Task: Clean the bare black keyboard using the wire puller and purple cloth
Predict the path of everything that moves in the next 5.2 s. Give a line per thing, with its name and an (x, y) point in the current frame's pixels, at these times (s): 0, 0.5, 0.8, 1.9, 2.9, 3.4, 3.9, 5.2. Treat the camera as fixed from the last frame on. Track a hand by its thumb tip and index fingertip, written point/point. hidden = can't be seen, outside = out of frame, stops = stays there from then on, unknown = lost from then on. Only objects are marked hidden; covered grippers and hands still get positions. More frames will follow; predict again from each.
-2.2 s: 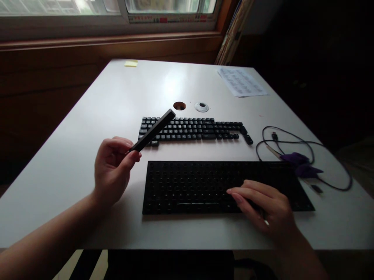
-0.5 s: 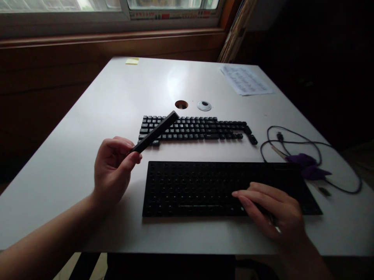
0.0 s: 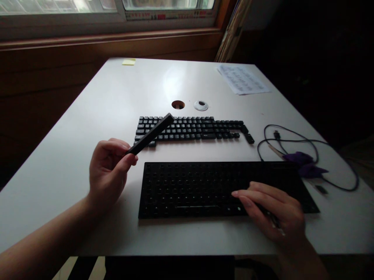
wire keycap puller: (271, 218) (332, 236) (345, 239) hidden (212, 148) (212, 150) (213, 150) (206, 148)
left hand: (135, 156)/(125, 153) (138, 158)/(127, 152) (142, 160)/(131, 153) (142, 160)/(131, 153) (137, 156)/(128, 152) stops
right hand: (245, 196)/(237, 197) (309, 208)/(285, 212) (330, 217)/(300, 216) unknown

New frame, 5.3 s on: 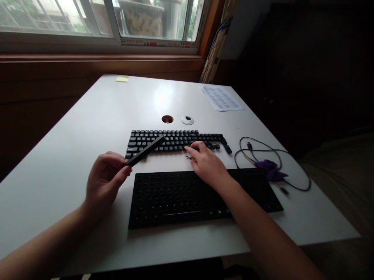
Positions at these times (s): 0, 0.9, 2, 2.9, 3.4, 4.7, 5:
black spacebar keycap: (144, 152) (145, 151) (144, 151) (141, 150) (142, 149) (135, 145) (134, 145)
wire keycap puller: (191, 158) (198, 157) (210, 157) (205, 174) (215, 173) stops
left hand: (130, 168)/(123, 164) (130, 168)/(123, 165) (129, 167)/(121, 163) (128, 166)/(119, 163) (128, 166)/(119, 163) (123, 161)/(115, 159) (123, 162)/(116, 159)
right hand: (194, 158)/(186, 148) (201, 157)/(193, 146) (207, 153)/(199, 148) (195, 180)/(192, 172) (205, 183)/(201, 171) (211, 190)/(209, 175) (211, 191)/(210, 175)

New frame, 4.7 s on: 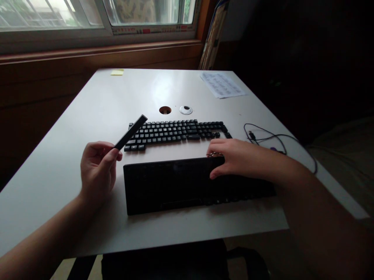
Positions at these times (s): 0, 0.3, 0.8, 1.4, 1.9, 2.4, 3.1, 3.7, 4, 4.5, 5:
black spacebar keycap: (130, 134) (129, 134) (131, 134) (132, 135) (133, 134) (135, 135) (137, 137) (137, 137) (137, 138) (142, 140) (157, 159)
bare black keyboard: (207, 184) (206, 185) (213, 185) (215, 184) (215, 184) (216, 184) (208, 182) stops
wire keycap puller: (215, 156) (216, 157) (222, 161) (224, 164) (225, 164) (225, 165) (213, 154) (212, 156) (211, 157) (217, 151) (183, 161)
left hand: (118, 151)/(110, 149) (119, 152)/(111, 149) (120, 151)/(112, 149) (121, 151)/(113, 150) (121, 152)/(114, 150) (122, 152)/(114, 150) (122, 155)/(112, 151) (122, 155)/(113, 151) (122, 155)/(114, 152) (126, 156)/(119, 153) (141, 166)/(137, 164)
right hand: (210, 176)/(209, 162) (211, 177)/(210, 161) (215, 179)/(216, 165) (217, 180)/(219, 166) (217, 181)/(218, 166) (217, 180)/(218, 166) (209, 174)/(207, 161) (208, 172)/(204, 160) (207, 170)/(204, 161) (209, 160)/(205, 154) (175, 157)/(168, 150)

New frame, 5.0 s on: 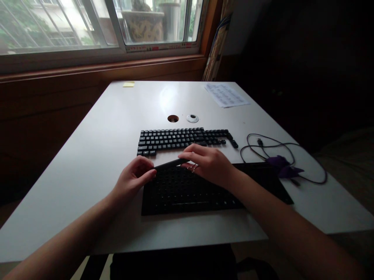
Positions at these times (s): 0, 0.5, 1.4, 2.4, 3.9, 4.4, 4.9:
black spacebar keycap: (169, 165) (168, 162) (169, 157) (174, 156) (171, 152) stops
wire keycap puller: (193, 167) (189, 167) (190, 158) (193, 156) (184, 164) (185, 163) (188, 160)
left hand: (156, 171)/(152, 169) (151, 166)/(148, 164) (143, 159)/(142, 158) (162, 185)/(172, 173) (182, 180)/(174, 158) stops
right hand: (185, 164)/(180, 157) (181, 163)/(177, 158) (181, 159)/(178, 155) (188, 155)/(184, 153) (185, 161)/(177, 152) (185, 160)/(177, 152) (187, 158)/(179, 150)

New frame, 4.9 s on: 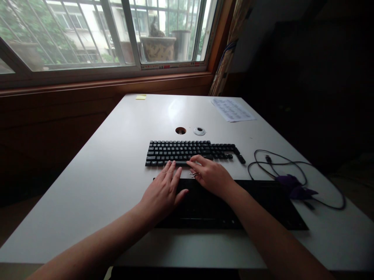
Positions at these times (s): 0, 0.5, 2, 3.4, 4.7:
wire keycap puller: (195, 173) (193, 175) (223, 149) (257, 227) (247, 220)
left hand: (188, 191)/(183, 169) (187, 191)/(182, 169) (180, 187)/(184, 187) (179, 191)/(179, 192) (183, 219)/(182, 218)
right hand: (194, 171)/(186, 163) (194, 172)/(186, 163) (218, 147)/(211, 150) (238, 211)/(246, 230) (248, 206)/(246, 216)

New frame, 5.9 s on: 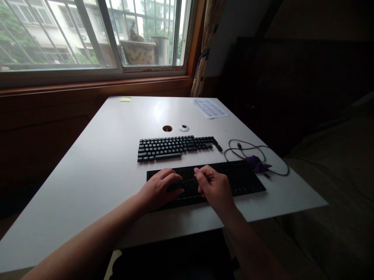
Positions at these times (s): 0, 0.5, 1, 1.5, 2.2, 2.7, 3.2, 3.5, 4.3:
wire keycap puller: (198, 179) (191, 178) (192, 179) (188, 180) (190, 176) (196, 156) (192, 156) (195, 159) (195, 162)
small black keycap: (183, 182) (179, 181) (181, 182) (179, 181) (179, 174) (189, 155) (186, 156) stops
left hand: (182, 190)/(182, 182) (179, 185)/(178, 182) (179, 187)/(181, 184) (178, 184)/(178, 181) (175, 178)/(173, 174) (173, 176)/(176, 172) (174, 177)/(178, 176) stops
right hand: (196, 171)/(198, 181) (190, 169)/(193, 180) (193, 166)/(194, 178) (187, 173)/(189, 182) (184, 179)/(179, 172) (191, 157)/(189, 155) (189, 157)/(187, 154) (192, 157)/(187, 154) (194, 160)/(185, 154)

